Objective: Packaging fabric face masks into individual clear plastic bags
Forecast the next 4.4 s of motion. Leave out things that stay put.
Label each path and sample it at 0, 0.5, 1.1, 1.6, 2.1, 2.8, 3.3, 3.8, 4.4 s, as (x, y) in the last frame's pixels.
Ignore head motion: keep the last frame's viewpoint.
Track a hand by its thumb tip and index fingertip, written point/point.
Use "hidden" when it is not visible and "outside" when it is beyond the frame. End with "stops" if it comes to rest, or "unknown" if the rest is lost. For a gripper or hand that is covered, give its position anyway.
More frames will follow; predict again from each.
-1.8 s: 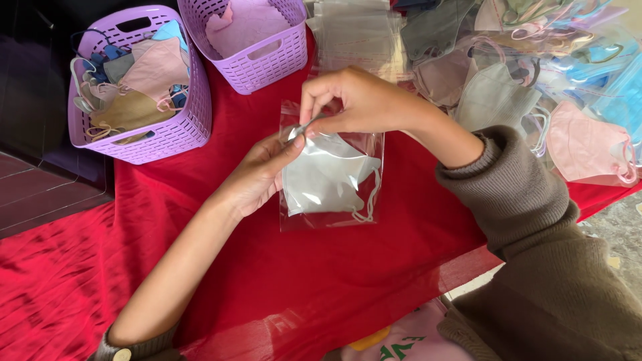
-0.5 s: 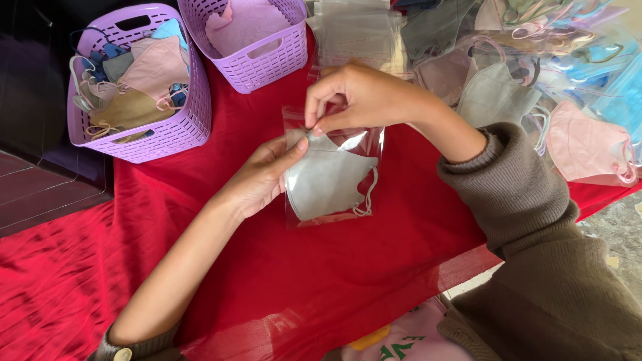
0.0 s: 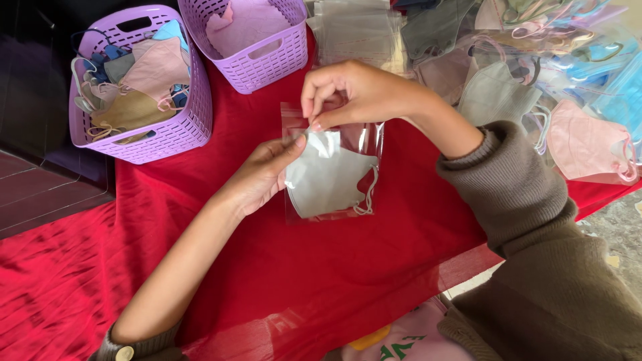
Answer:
light grey fabric face mask: (326, 178) (309, 169) (301, 175) (288, 164) (387, 21) (430, 5) stops
clear plastic bag: (332, 165) (315, 156) (293, 164) (292, 153) (385, 18) (431, 7) stops
light pink fabric face mask: (156, 67) (156, 67) (156, 67) (156, 67) (156, 67) (156, 67) (156, 67) (155, 73) (215, 12)
left hand: (304, 139)/(321, 141) (286, 125)/(298, 125) (294, 150)/(278, 123) (260, 129)/(251, 112) (254, 132)/(248, 114) (264, 127)/(260, 100) (161, 80)/(137, 64) (129, 75)/(129, 67) (172, 3)/outside
right hand: (313, 131)/(310, 119) (301, 86)/(292, 86) (296, 155)/(285, 123) (302, 138)/(297, 95) (422, 1)/outside (317, 103)/(306, 93) (300, 141)/(282, 125) (300, 138)/(287, 122) (353, 74)/(350, 68)

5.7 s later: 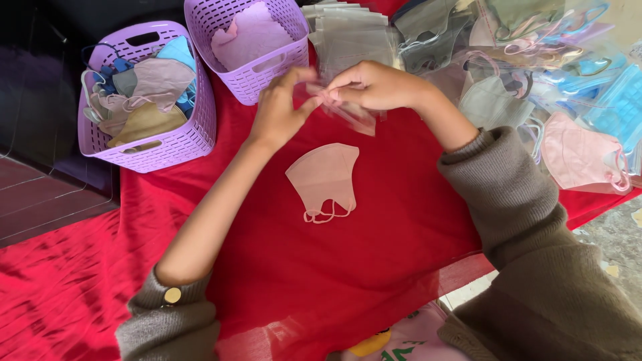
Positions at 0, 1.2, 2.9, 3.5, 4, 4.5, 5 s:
light pink fabric face mask: (324, 176) (324, 176) (317, 91) (333, 81) (349, 70) (348, 112) (349, 157)
clear plastic bag: (349, 105) (285, 127) (339, 164) (338, 147) (343, 159) (343, 167) (342, 180)
left hand: (322, 101)/(315, 81) (236, 92)/(315, 98) (325, 149)/(339, 144) (320, 142)/(332, 125) (324, 157)/(340, 137) (324, 154)/(332, 139) (328, 160)/(332, 158)
right hand: (334, 94)/(321, 99) (333, 123)/(326, 119) (342, 82)/(341, 81) unknown

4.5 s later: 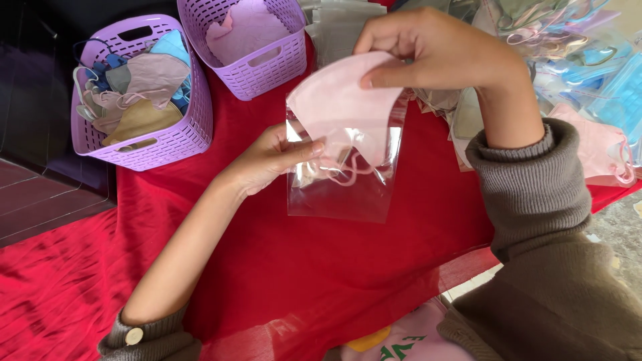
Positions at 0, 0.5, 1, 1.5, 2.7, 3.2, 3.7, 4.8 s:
light pink fabric face mask: (346, 105) (348, 152) (338, 166) (327, 173) (300, 144) (304, 101) (339, 35) (417, 7)
clear plastic bag: (342, 162) (341, 175) (339, 175) (337, 169) (302, 131) (305, 87) (341, 31) (418, 8)
left hand: (322, 149)/(331, 133) (326, 155)/(330, 152) (324, 156)/(328, 149) (323, 152)/(334, 139) (282, 108)/(286, 100) (293, 127)/(294, 115) (280, 118)/(285, 106) (279, 115)/(285, 108)
right hand: (366, 84)/(360, 74) (355, 126)/(335, 120) (336, 123)/(325, 113) (330, 123)/(317, 113) (323, 119)/(321, 79) (336, 84)/(331, 76) (380, 46)/(377, 16) outside

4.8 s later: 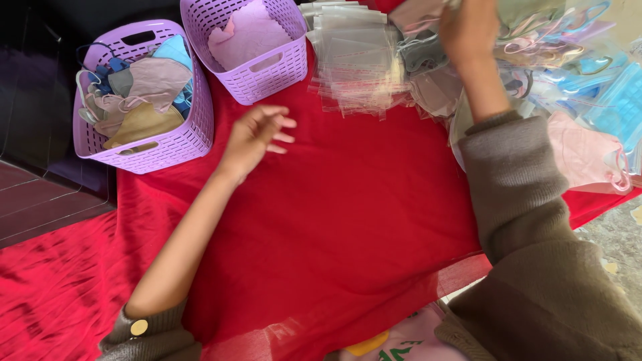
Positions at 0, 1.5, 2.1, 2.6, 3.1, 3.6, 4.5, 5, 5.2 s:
pale mauve fabric face mask: (159, 80) (230, 85) (327, 203) (327, 203) (327, 203) (327, 203) (315, 195) (336, 134) (350, 64)
clear plastic bag: hidden hidden (352, 78) (319, 123) (312, 155) (281, 133) (282, 127) (290, 133) (294, 125)
left hand: (281, 118)/(286, 112) (218, 71)/(227, 78) (322, 140)/(326, 134) (269, 99)/(303, 130) (298, 135)/(305, 146) (265, 143)/(284, 102) (264, 109)/(275, 94) (289, 122)/(290, 105) (286, 118)/(286, 99)
right hand: (451, 4)/outside (352, 102)/(346, 73) (358, 78)/(353, 81) (327, 106)/(319, 126) (330, 130)/(317, 140) (346, 165)/(342, 161) (338, 213)/(324, 216) (352, 108)/(337, 112) (370, 39)/(379, 44)

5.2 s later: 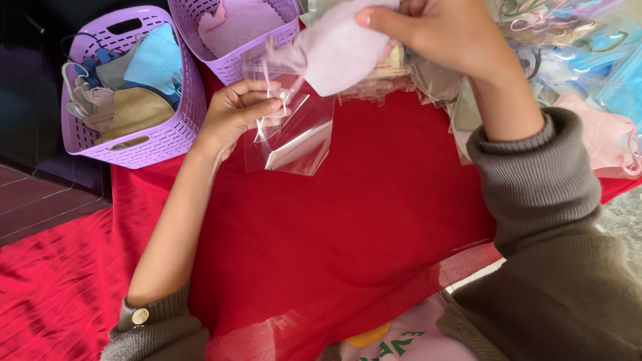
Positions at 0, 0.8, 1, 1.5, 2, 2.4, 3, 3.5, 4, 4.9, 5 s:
pale mauve fabric face mask: (344, 47) (325, 68) (322, 83) (320, 81) (324, 85) (324, 85) (331, 90) (334, 75) (334, 93) (330, 92) (327, 93)
clear plastic bag: (288, 115) (305, 134) (303, 135) (309, 133) (300, 130) (295, 133) (296, 135) (298, 135) (297, 136) (296, 140) (295, 141)
left hand: (280, 108)/(279, 87) (292, 118)/(293, 96) (290, 125)/(288, 87) (296, 119)/(293, 101) (289, 98)/(296, 81) (289, 98)/(292, 87) (301, 110)/(292, 98) (301, 105)/(304, 87) (302, 111)/(304, 91) (304, 111)/(307, 96) (305, 111)/(309, 94)
right hand: (364, 19)/(375, 24) (345, 45)/(339, 38) (339, 64)/(331, 50) (341, 58)/(332, 49) (351, 71)/(342, 65) (333, 79)/(341, 70) (347, 79)/(348, 70) (355, 64)/(347, 43) (331, 97)/(331, 68) (334, 78)/(324, 65) (333, 78)/(325, 64)

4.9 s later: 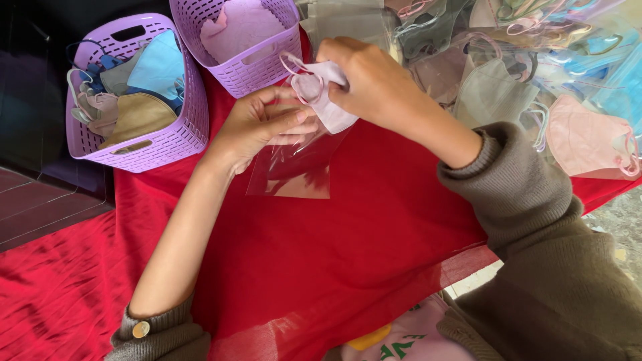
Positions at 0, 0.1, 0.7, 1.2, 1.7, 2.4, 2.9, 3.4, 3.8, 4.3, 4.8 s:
pale mauve fabric face mask: (329, 96) (326, 97) (327, 96) (324, 109) (317, 111) (320, 126) (318, 143) (306, 138) (307, 156) (309, 154) (311, 152)
clear plastic bag: (296, 143) (295, 144) (303, 145) (304, 139) (301, 126) (312, 122) (309, 127) (299, 118) (303, 152) (298, 152) (298, 148)
left hand: (303, 116)/(306, 100) (305, 115)/(308, 98) (306, 123)/(309, 97) (299, 109)/(297, 86) (296, 103)/(302, 89) (293, 98)/(305, 77) (295, 96)/(307, 79) (276, 85)/(289, 73) (274, 121)/(237, 90) (314, 169)/(285, 134) (307, 165)/(283, 134)
right hand: (333, 83)/(323, 70) (332, 82)/(324, 69) (317, 101)/(316, 63) (301, 113)/(306, 73) (314, 101)/(319, 100) (328, 91)/(322, 94) (323, 113)/(319, 108) (315, 116)/(305, 87) (317, 110)/(305, 88) (315, 157)/(304, 121) (325, 139)/(319, 100)

